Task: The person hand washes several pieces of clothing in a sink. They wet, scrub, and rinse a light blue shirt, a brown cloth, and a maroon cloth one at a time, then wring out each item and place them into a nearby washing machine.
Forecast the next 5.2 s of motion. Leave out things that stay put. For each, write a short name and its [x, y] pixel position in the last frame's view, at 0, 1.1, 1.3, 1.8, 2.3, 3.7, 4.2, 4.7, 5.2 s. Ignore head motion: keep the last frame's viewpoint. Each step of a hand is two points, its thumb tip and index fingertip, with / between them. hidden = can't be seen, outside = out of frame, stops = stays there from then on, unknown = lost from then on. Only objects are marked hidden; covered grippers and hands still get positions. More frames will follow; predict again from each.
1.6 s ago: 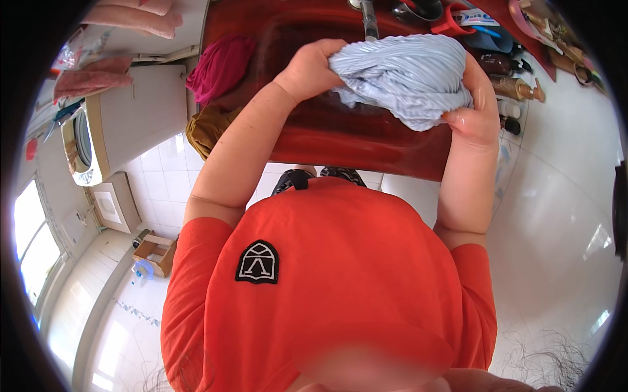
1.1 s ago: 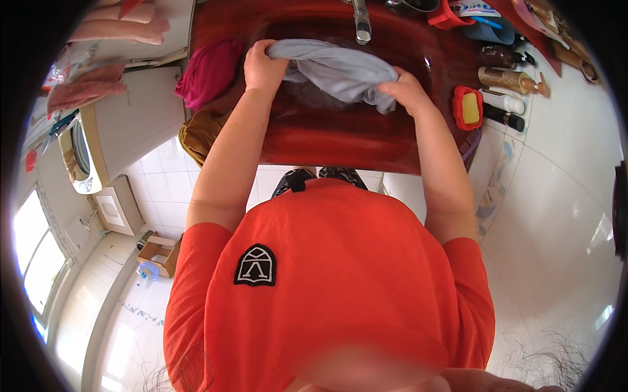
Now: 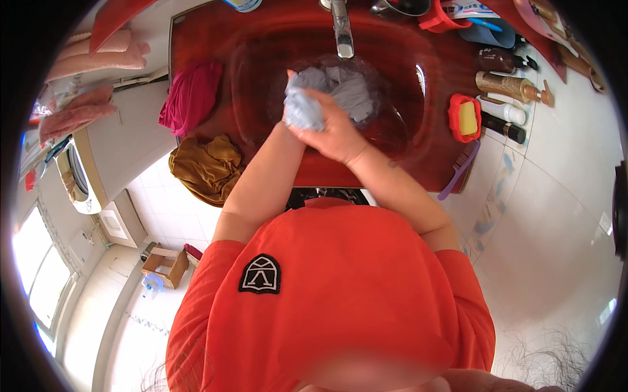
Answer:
light blue striped garment: [324, 96] [330, 84] [327, 85] [318, 87] [325, 97] [318, 96] [335, 109] [356, 104] [338, 112]
left hand: [286, 75]/[324, 74] [326, 108]/[325, 77] [324, 107]/[320, 75] [300, 79]/[325, 87] [317, 90]/[319, 82] [290, 72]/[324, 81] [322, 107]/[334, 94] [298, 86]/[323, 94] [307, 99]/[314, 83]
right hand: [298, 132]/[297, 99] [349, 103]/[343, 83] [346, 101]/[339, 81] [316, 103]/[316, 92] [335, 75]/[344, 67] [315, 126]/[305, 109] [367, 89]/[360, 80] [399, 87]/[380, 74] [370, 86]/[346, 80]

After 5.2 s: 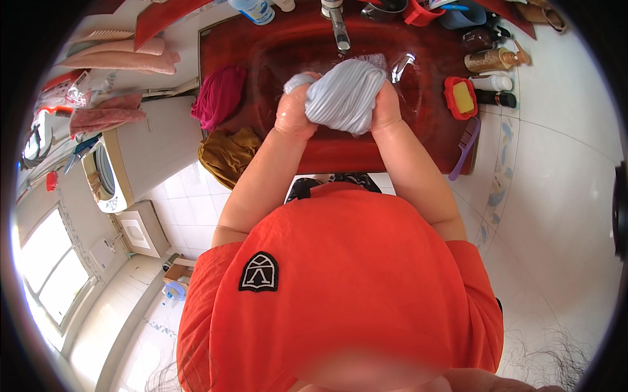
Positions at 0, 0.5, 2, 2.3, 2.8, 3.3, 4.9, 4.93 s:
light blue striped garment: [343, 95] [346, 103] [336, 112] [291, 121] [275, 137] [274, 139] [269, 154] [270, 155]
left hand: [316, 85]/[322, 74] [341, 99]/[352, 84] [361, 153]/[369, 148] [257, 114]/[258, 108] [235, 143]/[241, 132] [232, 145]/[241, 130] [234, 144]/[247, 133] [234, 144]/[247, 134]
right hand: [366, 71]/[346, 68] [334, 75]/[322, 84] [323, 119]/[327, 118] [325, 100]/[331, 96] [354, 102]/[344, 89] [333, 91]/[335, 83] [347, 108]/[341, 109] [348, 109]/[341, 110]

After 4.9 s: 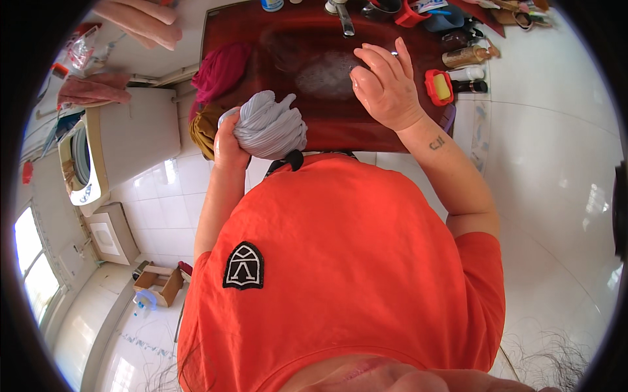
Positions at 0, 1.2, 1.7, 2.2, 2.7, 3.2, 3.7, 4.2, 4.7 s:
light blue striped garment: [268, 125] [253, 139] [258, 129] [256, 134] [259, 138] [214, 149] [189, 183] [197, 177] [215, 177]
mustard brown cloth: [204, 129] [204, 129] [204, 129] [204, 129] [204, 129] [221, 128] [240, 127] [295, 83] [286, 71]
maroon cloth: [221, 70] [221, 70] [221, 70] [221, 70] [221, 70] [221, 70] [221, 70] [221, 70] [219, 82]
left hand: [234, 112]/[247, 104] [216, 137]/[226, 127] [218, 127]/[227, 118] [215, 137]/[221, 128] [220, 141]/[226, 132] [167, 187]/[171, 167] [152, 217]/[152, 196] [161, 206]/[163, 187] [179, 198]/[184, 184]
right hand: [359, 74]/[357, 71] outside [345, 74]/[345, 71] [337, 93]/[330, 77] [317, 103]/[324, 80] [284, 104]/[281, 94] [277, 118]/[273, 110] [306, 67]/[311, 51] [238, 86]/[238, 72]

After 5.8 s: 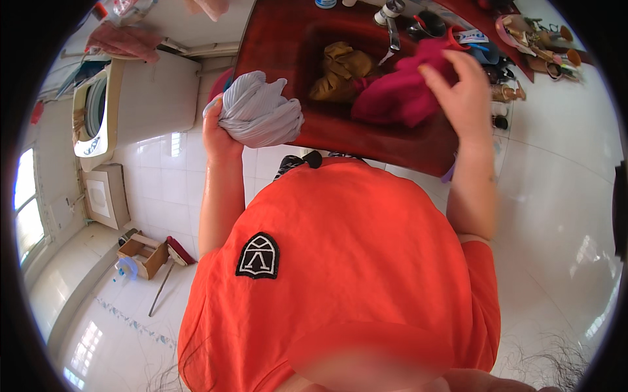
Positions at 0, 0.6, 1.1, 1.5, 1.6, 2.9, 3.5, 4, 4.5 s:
light blue striped garment: [259, 111] [290, 92] [299, 109] [303, 95] [308, 84] [333, 100] [322, 87] [330, 98] [343, 92]
maroon cloth: [407, 88] [386, 93] stops
left hand: [213, 105]/[226, 93] [243, 93]/[248, 81] [266, 106]/[274, 107] [298, 105]/[295, 95] [321, 126]/[323, 119] [318, 71]/[321, 69] [245, 52]/[253, 50] [254, 56]/[263, 57] [288, 52]/[300, 51]
right hand: [430, 65]/[446, 54] [330, 99]/[321, 90] [343, 125]/[327, 118] [347, 121]/[345, 101] [341, 107]/[337, 90] [368, 81]/[364, 70] [401, 84]/[397, 79] [408, 101]/[400, 83] [403, 74]/[394, 63]

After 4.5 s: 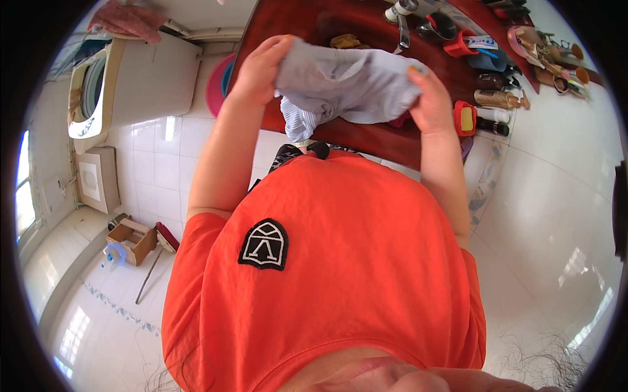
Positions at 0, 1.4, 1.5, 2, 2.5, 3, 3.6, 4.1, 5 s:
light blue striped garment: [343, 86] [268, 41] [251, 34] [253, 5] [278, 39] [271, 44] stops
left hand: [290, 42]/[302, 42] [206, 8]/outside [201, 1]/outside unknown
right hand: [407, 73]/[398, 61] [401, 110]/[407, 88] [399, 113]/[403, 93] [396, 121]/[395, 110] [388, 123]/[389, 118] [384, 127]/[385, 124] [382, 127]/[396, 116] stops

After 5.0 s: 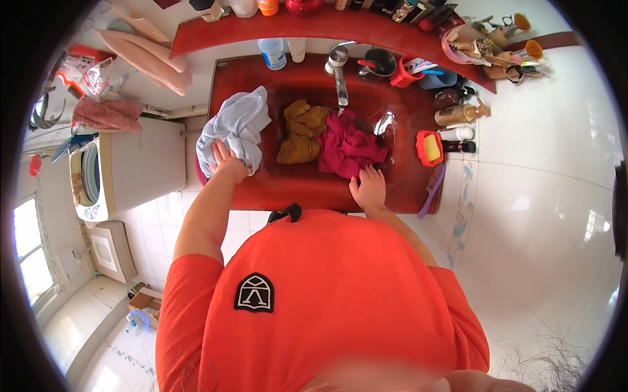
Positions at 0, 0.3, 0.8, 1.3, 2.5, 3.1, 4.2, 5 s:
right hand: [355, 178]/[362, 171] [354, 178]/[361, 172] [373, 48]/[399, 31] [316, 50]/[357, 20] [362, 101]/[357, 101] [355, 97]/[358, 93] [282, 62]/[287, 31] [384, 112]/[385, 110]

